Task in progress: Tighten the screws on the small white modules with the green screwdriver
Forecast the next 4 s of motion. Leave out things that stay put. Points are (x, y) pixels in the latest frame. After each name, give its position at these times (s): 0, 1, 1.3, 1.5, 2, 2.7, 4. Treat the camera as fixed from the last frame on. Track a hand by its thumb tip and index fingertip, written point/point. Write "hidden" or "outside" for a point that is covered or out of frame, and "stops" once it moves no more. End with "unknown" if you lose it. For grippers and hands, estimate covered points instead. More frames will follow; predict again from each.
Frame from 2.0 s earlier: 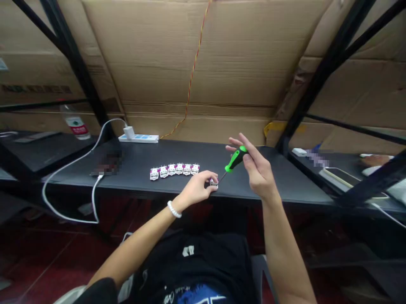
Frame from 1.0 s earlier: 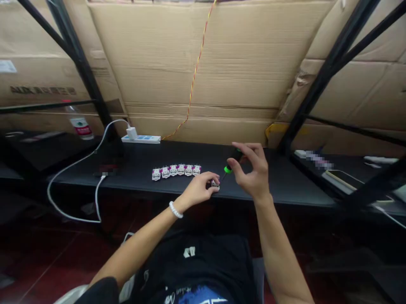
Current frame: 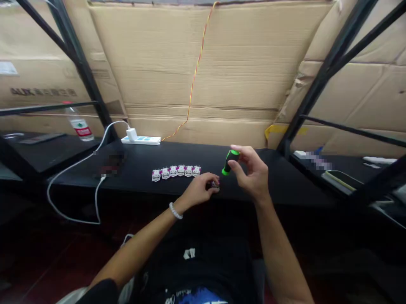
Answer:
green and black screwdriver: (229, 164) (235, 167) (234, 165) (235, 167) (234, 167) (239, 169) (233, 167)
small white and purple module: (214, 185) (215, 185) (215, 185) (215, 185) (216, 186) (217, 186) (202, 174)
left hand: (217, 190)/(218, 189) (217, 190)/(218, 188) (217, 190)/(218, 188) (217, 190)/(218, 189) (217, 190)/(219, 190) (220, 191)/(219, 187) (182, 183)/(178, 167)
right hand: (230, 162)/(230, 148) (228, 160)/(233, 150) (241, 158)/(235, 146) (232, 159)/(235, 151) (231, 162)/(232, 153) (230, 156)/(244, 165) (226, 166)/(229, 166)

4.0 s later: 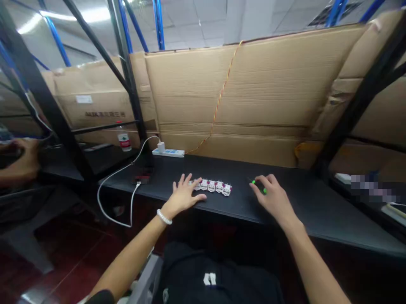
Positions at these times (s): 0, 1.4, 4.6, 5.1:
green and black screwdriver: (259, 186) (246, 194) stops
black smartphone: (143, 177) (143, 177) (159, 187) (159, 188)
left hand: (204, 196)/(200, 179) (198, 182)/(199, 172) (170, 201)/(147, 176) (170, 200)/(146, 176)
right hand: (251, 183)/(254, 183) (209, 269)/(202, 267) (216, 283)/(216, 282) (213, 286)/(216, 282)

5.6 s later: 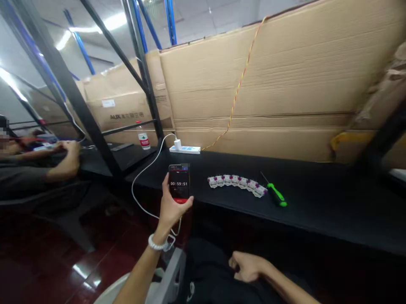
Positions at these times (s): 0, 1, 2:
black smartphone: (180, 183) (135, 173) (210, 206)
white charging cable: (133, 187) (153, 172) (145, 190)
left hand: (192, 196)/(170, 173) (165, 180)/(126, 167) (213, 221)/(197, 188)
right hand: (241, 283)/(238, 281) (176, 235)/(177, 243) (216, 200)/(218, 182)

